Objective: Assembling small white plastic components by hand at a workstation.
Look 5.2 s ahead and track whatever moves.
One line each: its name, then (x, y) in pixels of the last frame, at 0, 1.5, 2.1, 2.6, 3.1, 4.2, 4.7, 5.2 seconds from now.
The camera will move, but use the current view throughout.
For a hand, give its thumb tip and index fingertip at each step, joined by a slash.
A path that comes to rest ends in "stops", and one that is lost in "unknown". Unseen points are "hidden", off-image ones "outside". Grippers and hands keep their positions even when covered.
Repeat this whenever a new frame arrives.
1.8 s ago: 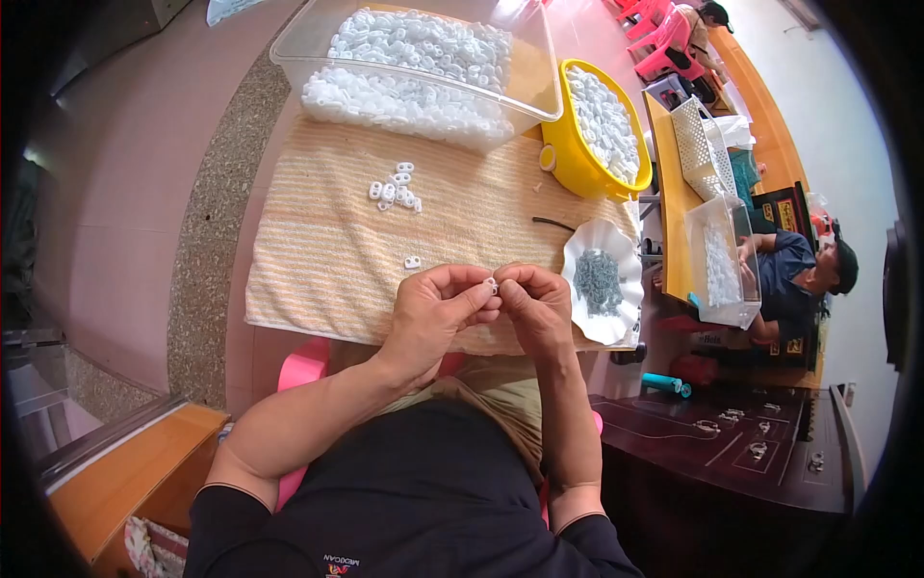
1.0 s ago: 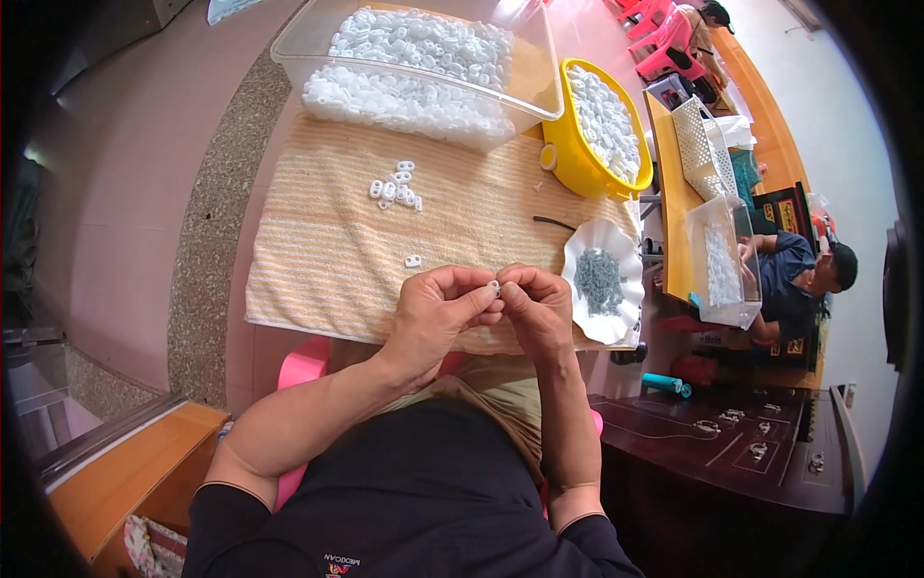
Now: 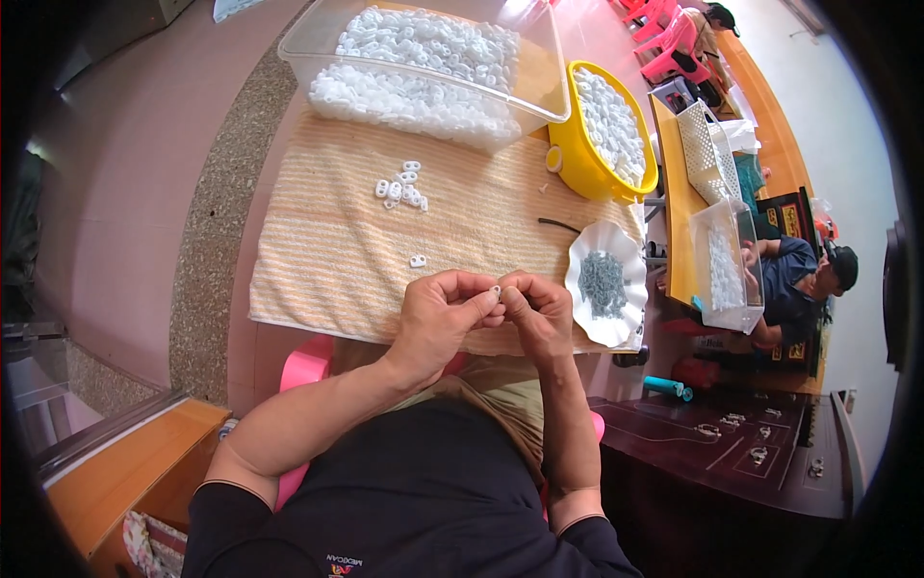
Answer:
white oval plastic housing: (414, 197) (414, 197) (414, 197) (415, 205) (482, 217) (522, 267) (512, 281) (512, 284)
right hand: (504, 289)/(498, 294) (453, 213)/(454, 200) (435, 209)/(438, 201) (422, 211)/(426, 195) (479, 229)/(478, 212) (521, 272)/(515, 256) (514, 288)/(510, 265) (513, 294)/(509, 265)

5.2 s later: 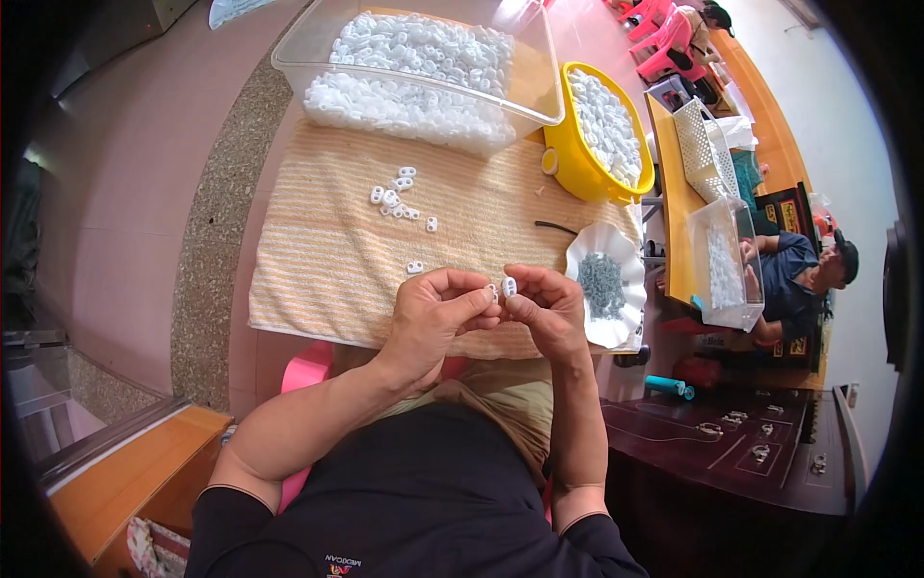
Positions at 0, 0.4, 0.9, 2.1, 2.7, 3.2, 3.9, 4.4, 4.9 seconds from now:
small white plastic insert: (491, 292) (493, 296) (493, 296) (495, 300) (497, 306) (498, 314) (504, 318) (503, 320) hidden
white oval plastic housing: (510, 288) (510, 288) (510, 291) (504, 298) (503, 311) (504, 311) (510, 315) (509, 319) (507, 323)
left hand: (485, 290)/(488, 284) (487, 293)/(490, 286) (489, 293)/(492, 289) (492, 299)/(494, 296) (491, 305)/(492, 302) (491, 307)/(493, 305) (496, 310)/(497, 308) (499, 315)/(494, 319) (502, 320)/(494, 324)
right hand: (510, 298)/(506, 268) (511, 300)/(506, 273) (510, 303)/(505, 274) (505, 311)/(499, 284) (501, 320)/(497, 299) (500, 326)/(496, 302) (504, 331)/(503, 302) (505, 335)/(505, 304) (498, 340)/(499, 307)

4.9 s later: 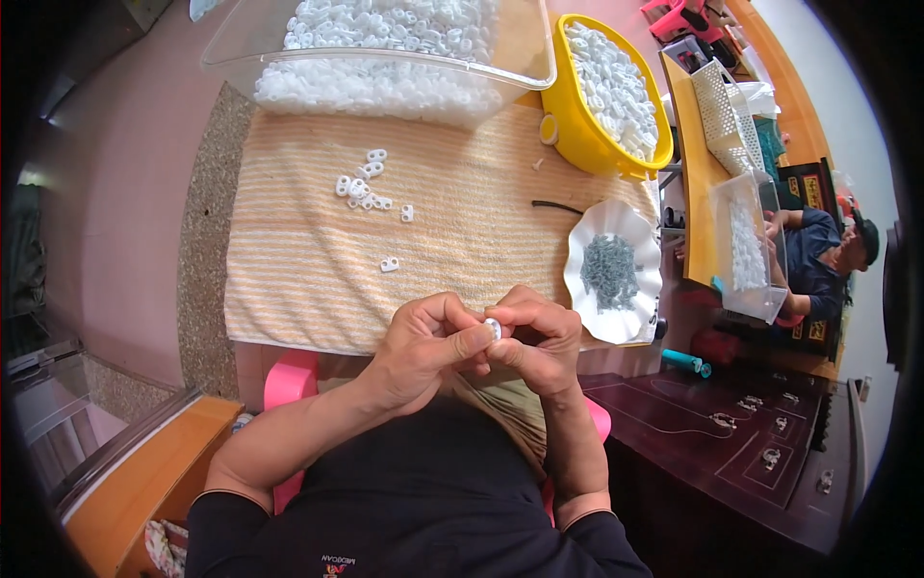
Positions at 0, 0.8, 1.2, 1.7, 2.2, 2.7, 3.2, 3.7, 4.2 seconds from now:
small white plastic insert: (407, 214) (407, 214) (407, 214) (404, 214) (455, 263) (485, 299) (487, 307) (492, 316) hidden
left hand: (484, 328)/(476, 332) (494, 325)/(496, 324) (497, 325)/(496, 320) (500, 334)/(496, 330) (450, 274)/(458, 276) (471, 301)/(475, 291) (483, 312)/(487, 293) (489, 318)/(490, 305) unknown
right hand: (484, 346)/(485, 310) (646, 180)/(646, 169) (539, 187)/(537, 170) (420, 222)/(417, 206) (467, 254)/(464, 249) (491, 305)/(487, 286) (586, 289)/(590, 273) (597, 286)/(599, 274) (599, 299)/(598, 286)

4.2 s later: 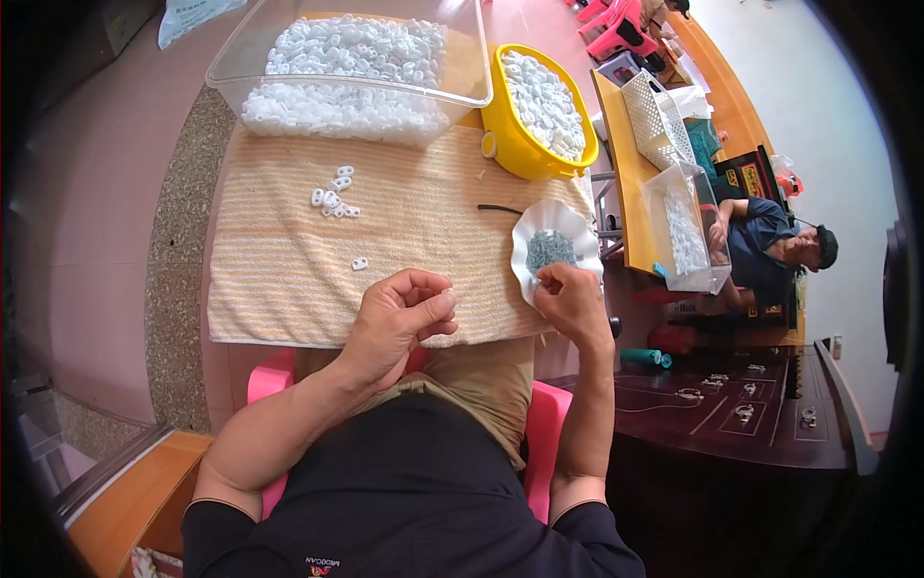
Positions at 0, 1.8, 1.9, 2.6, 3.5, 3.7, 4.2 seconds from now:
right hand: (546, 286)/(544, 276) (474, 306)/(474, 301) (473, 307)/(472, 301) (469, 309)/(467, 304) (471, 298)/(467, 293) stops

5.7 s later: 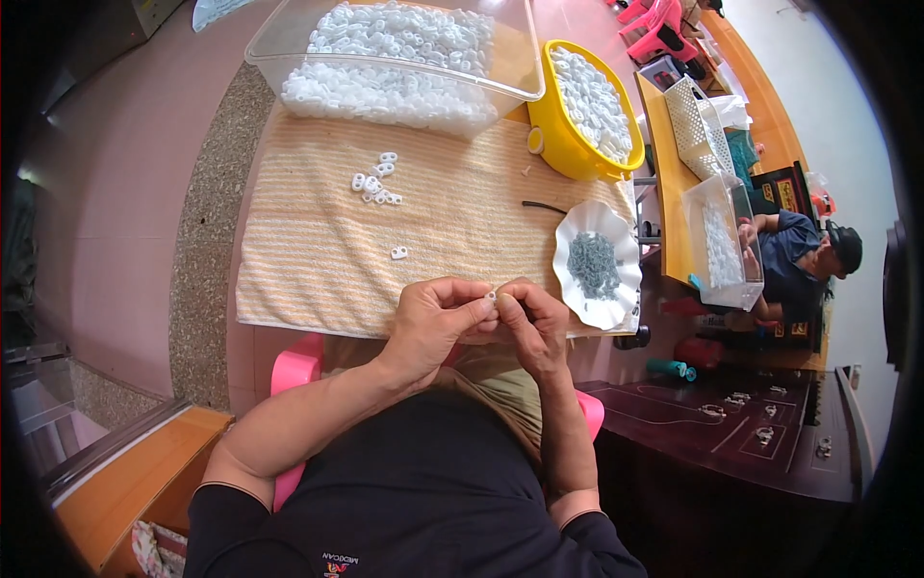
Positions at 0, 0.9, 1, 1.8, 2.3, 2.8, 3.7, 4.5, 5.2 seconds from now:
small white plastic insert: (491, 298) (493, 297) (493, 297) (485, 282) (481, 275) (481, 275) (481, 273) stops
white oval plastic housing: (383, 169) (383, 169) (383, 169) (383, 169) (381, 172) (406, 183) (454, 206) (491, 256) (501, 261)
left hand: (488, 301)/(491, 292) (490, 299)/(492, 292) (489, 299)/(491, 293) (480, 286)/(481, 276) (478, 281)/(479, 270) (478, 277)/(480, 269) (475, 278)/(477, 267) stops
right hand: (501, 298)/(497, 300) (508, 298)/(501, 291) (507, 298)/(502, 290) (489, 213)/(484, 209) (407, 177)/(395, 165) (444, 200)/(440, 194) (463, 212)/(455, 202) (492, 269)/(490, 244) (502, 267)/(495, 252)

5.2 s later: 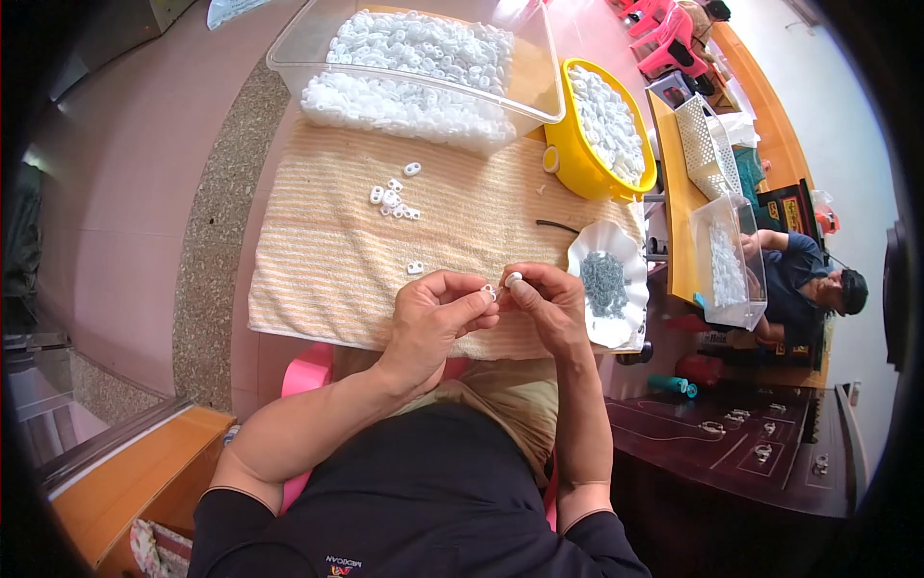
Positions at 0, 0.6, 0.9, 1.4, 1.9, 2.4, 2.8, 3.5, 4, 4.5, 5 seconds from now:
small white plastic insert: (488, 292) (490, 295) (491, 298) (490, 297) (491, 301) (491, 301) (492, 302) (493, 302) (496, 305) (503, 310) (510, 313)
white oval plastic housing: (514, 279) (507, 291) (509, 292) (510, 295) (511, 295) (511, 297) (511, 296) (507, 300) (505, 306) (512, 309) (518, 314)
left hand: (484, 294)/(485, 286) (486, 296)/(488, 287) (488, 298)/(489, 290) (489, 298)/(489, 292) (490, 300)/(492, 293) (489, 301)/(492, 294) (491, 301)/(493, 295) (492, 303)/(492, 297) (493, 306)/(493, 300) (497, 309)/(499, 306) (505, 316)/(501, 314)
right hand: (514, 285)/(508, 269) (507, 301)/(504, 275) (508, 304)/(505, 277) (510, 306)/(507, 278) (510, 307)/(507, 279) (510, 307)/(507, 281) (511, 308)/(508, 279) (508, 311)/(502, 283) (505, 316)/(499, 288) (511, 320)/(506, 293) (510, 327)/(514, 298)

